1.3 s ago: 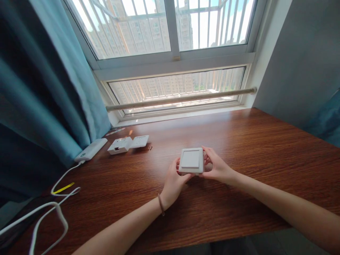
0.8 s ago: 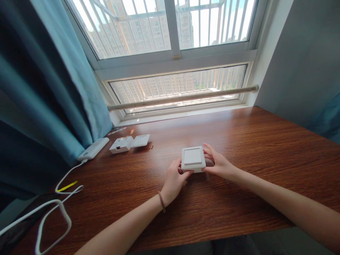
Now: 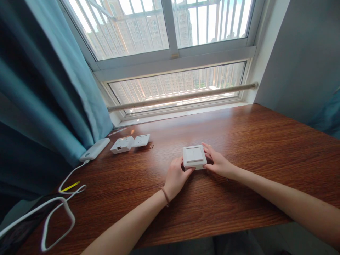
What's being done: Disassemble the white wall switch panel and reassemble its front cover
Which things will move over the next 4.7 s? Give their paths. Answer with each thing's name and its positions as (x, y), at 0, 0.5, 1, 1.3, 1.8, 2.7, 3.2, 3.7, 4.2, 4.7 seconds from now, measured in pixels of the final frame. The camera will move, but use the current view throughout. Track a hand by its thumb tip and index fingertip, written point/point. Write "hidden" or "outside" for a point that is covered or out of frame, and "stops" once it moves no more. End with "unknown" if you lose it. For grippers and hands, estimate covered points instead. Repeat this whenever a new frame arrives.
white square cover frame: (194, 156) (194, 155) (195, 155) (195, 155) (195, 155) (195, 155) (194, 154) (193, 152) stops
green and yellow screwdriver: hidden (217, 161) (223, 143) (226, 139) (224, 141) (220, 146) (220, 146) (220, 145) (227, 153) (226, 158)
left hand: (193, 168)/(190, 159) (197, 172)/(190, 144) (194, 168)/(188, 143) (195, 168)/(189, 144) stops
right hand: (204, 167)/(201, 144) (211, 148)/(216, 149) (221, 135)/(222, 140) (232, 136)/(233, 135) (230, 138)/(232, 137) (228, 141)/(230, 141) (226, 142)/(227, 142) (227, 140)/(228, 141) (221, 144)/(224, 148) (219, 149)/(219, 146)

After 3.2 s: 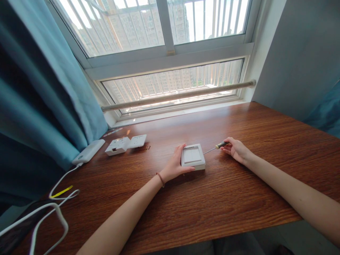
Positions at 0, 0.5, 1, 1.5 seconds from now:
green and yellow screwdriver: (218, 146) (218, 145) (225, 153) (224, 157)
right hand: (224, 141)/(226, 142) (225, 139)/(227, 141) (219, 144)/(222, 148) (217, 149)/(217, 146)

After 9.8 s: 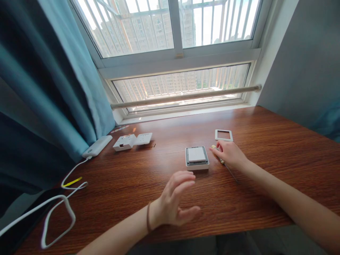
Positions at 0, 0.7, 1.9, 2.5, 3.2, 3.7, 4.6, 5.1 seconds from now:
green and yellow screwdriver: (222, 160) (221, 146) (225, 151) (223, 150) (217, 155) (221, 142) (220, 150) (214, 157)
left hand: (196, 198)/(193, 175) (199, 163)/(198, 147) (199, 163)/(199, 148) (198, 162)/(199, 148) (199, 162)/(199, 147) (198, 162)/(198, 147) (199, 161)/(198, 148) (200, 161)/(197, 143)
right hand: (213, 150)/(218, 152) (224, 136)/(226, 139) (228, 151)/(225, 149) (224, 151)/(220, 148) (219, 156)/(216, 157) (224, 145)/(220, 142) (214, 152)/(217, 154) (212, 157)/(213, 159)

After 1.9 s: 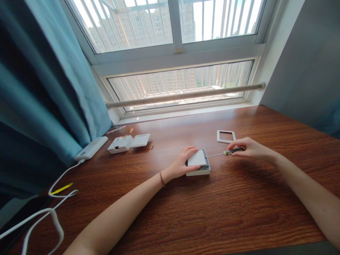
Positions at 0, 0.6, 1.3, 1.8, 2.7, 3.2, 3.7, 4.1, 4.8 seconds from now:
white rocker plate: (201, 158) (201, 158) (201, 156) (201, 156) (201, 156) (202, 157) (209, 158) (230, 138) (230, 139)
green and yellow screwdriver: (227, 153) (225, 152) (219, 157) (223, 143) (221, 152) (215, 159) (216, 156) (239, 137) (240, 137)
left hand: (200, 168)/(200, 151) (200, 168)/(200, 151) (200, 168)/(200, 151) (200, 167)/(199, 150) (201, 167)/(199, 151) (202, 166)/(199, 147) (209, 172)/(204, 148) (196, 165)/(194, 147) (197, 167)/(195, 151)
right hand: (232, 155)/(229, 152) (228, 155)/(223, 152) (222, 160)/(219, 161) (227, 147)/(223, 145) (217, 156)/(220, 158) (215, 162)/(216, 164) (213, 162)/(216, 163) (233, 139)/(234, 141) (234, 139)/(237, 142)

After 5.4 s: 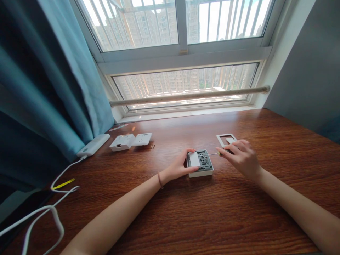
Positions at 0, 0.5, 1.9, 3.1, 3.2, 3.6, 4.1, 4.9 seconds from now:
white rocker plate: (194, 159) (195, 161) (201, 172) (229, 142) (228, 142) (227, 142) stops
green and yellow screwdriver: (219, 153) (220, 155) (221, 179) (237, 139) (235, 138) (232, 141) (233, 139) (211, 130)
left hand: (199, 169)/(197, 153) (198, 170)/(197, 154) (205, 184)/(197, 163) (202, 174)/(200, 151) (201, 174)/(199, 150) (203, 175)/(200, 152) (203, 177)/(198, 150) (196, 172)/(196, 154)
right hand: (225, 154)/(217, 150) (227, 154)/(217, 152) (216, 175)/(214, 170) (232, 143)/(232, 142) (232, 144)/(233, 143) (232, 145)/(233, 143) (231, 144)/(232, 140) (214, 118)/(217, 118)

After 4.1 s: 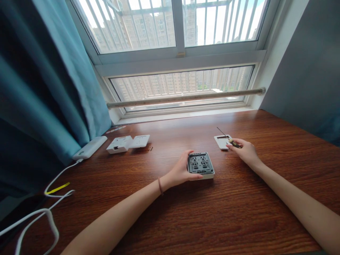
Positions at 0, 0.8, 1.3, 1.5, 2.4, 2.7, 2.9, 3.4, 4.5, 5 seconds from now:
green and yellow screwdriver: (231, 140) (208, 131) (205, 139) (205, 140) (204, 138) (202, 139) (202, 139) (202, 142) (203, 139) (204, 138)
left hand: (200, 178)/(196, 152) (194, 173)/(194, 155) stops
right hand: (228, 145)/(229, 141) (211, 119)/(214, 120) (203, 134)/(206, 135) (203, 134)/(205, 134) (207, 136)/(204, 126) (206, 138)/(203, 129) (206, 139)/(203, 129) (203, 144)/(200, 135) (204, 134)/(204, 127) (205, 133)/(205, 126)

